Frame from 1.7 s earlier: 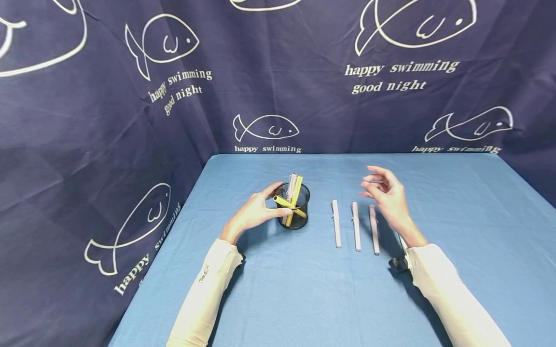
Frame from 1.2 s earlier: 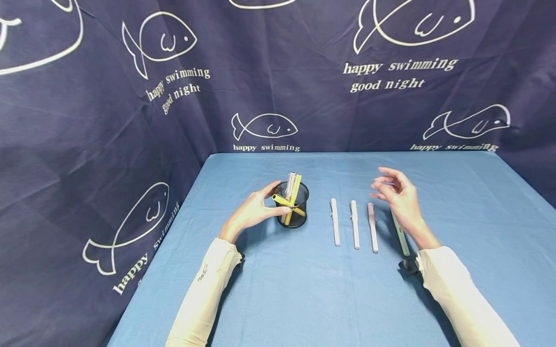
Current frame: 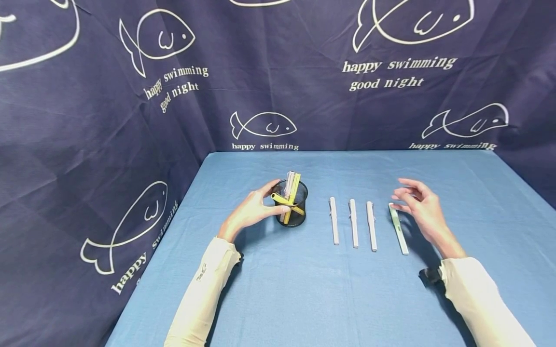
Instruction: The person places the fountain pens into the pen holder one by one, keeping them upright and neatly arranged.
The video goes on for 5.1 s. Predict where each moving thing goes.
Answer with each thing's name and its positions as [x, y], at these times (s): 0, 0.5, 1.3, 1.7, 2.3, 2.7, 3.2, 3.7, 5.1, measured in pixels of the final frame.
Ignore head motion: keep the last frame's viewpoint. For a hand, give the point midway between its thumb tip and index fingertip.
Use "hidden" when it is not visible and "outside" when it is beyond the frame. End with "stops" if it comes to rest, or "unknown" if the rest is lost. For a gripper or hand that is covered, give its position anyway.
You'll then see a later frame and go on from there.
right hand: [404, 186] [408, 189] [413, 196] [409, 200] [406, 202] [405, 203] [403, 205] [401, 207] [400, 210]

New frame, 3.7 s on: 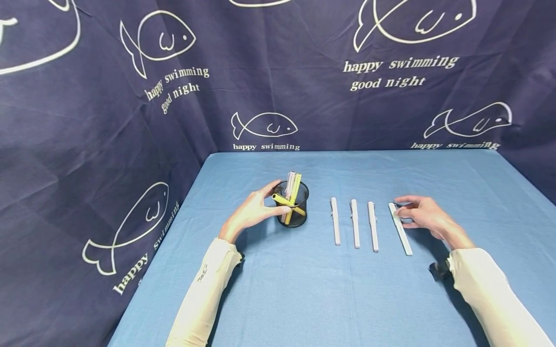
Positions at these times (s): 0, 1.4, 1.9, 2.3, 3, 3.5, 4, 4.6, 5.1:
pale green-white fountain pen: [400, 229] [401, 229] [401, 229] [399, 225] [395, 216] [387, 209] [373, 201] [363, 198] [356, 194]
right hand: [403, 207] [402, 210] [403, 209] [403, 204] [402, 196] [394, 189] [381, 181] [371, 177] [364, 172]

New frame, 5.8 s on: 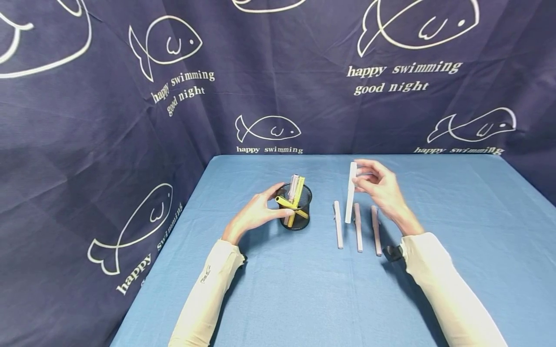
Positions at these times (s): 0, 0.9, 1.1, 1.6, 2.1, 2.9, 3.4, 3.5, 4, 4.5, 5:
pale green-white fountain pen: [351, 193] [340, 189] [338, 188] [332, 185] [328, 184] [319, 179] [316, 176] [315, 175] [313, 174] [310, 175] [308, 177]
right hand: [360, 171] [350, 167] [347, 167] [341, 163] [337, 162] [328, 157] [326, 154] [326, 153] [325, 153] [323, 154] [320, 157]

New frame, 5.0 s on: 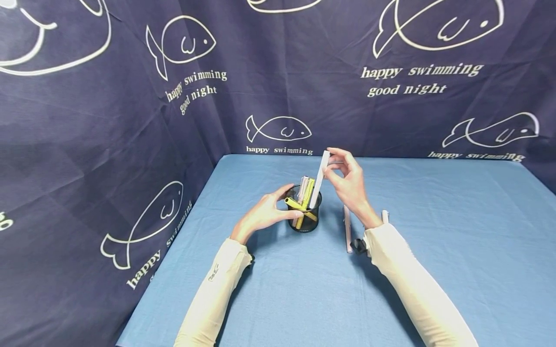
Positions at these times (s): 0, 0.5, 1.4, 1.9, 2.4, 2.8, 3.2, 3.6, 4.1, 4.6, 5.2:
pale green-white fountain pen: [319, 179] [316, 182] [307, 208] stops
right hand: [332, 159] [330, 162] [353, 164] [363, 167] [374, 170] [384, 172] [393, 177] [398, 181] [400, 186] [404, 191] [406, 196]

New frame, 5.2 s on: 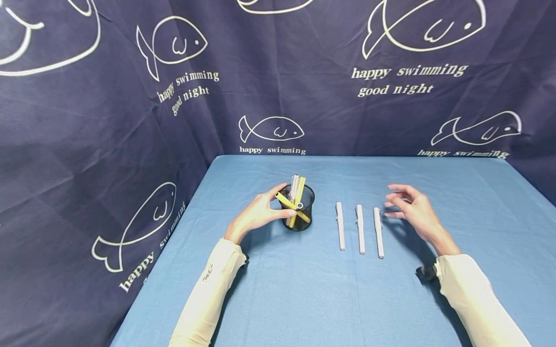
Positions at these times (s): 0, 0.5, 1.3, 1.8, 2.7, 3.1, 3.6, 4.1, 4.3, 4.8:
right hand: [396, 193] [392, 198] [390, 204] [390, 205] [386, 209] [385, 210] [383, 213] stops

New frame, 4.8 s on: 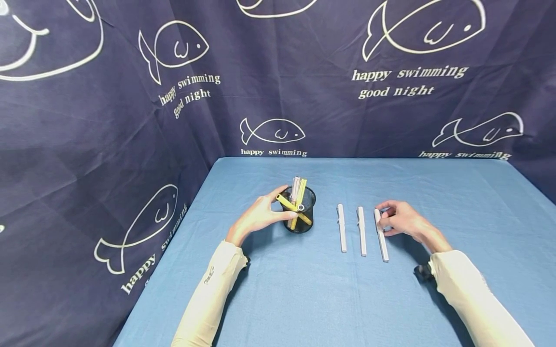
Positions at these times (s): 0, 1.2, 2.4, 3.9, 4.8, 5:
pale pink fountain pen: [381, 235] [379, 235] [380, 231] [369, 207] [349, 200] [345, 199]
right hand: [383, 218] [382, 219] [384, 214] [375, 186] [357, 179] [353, 177]

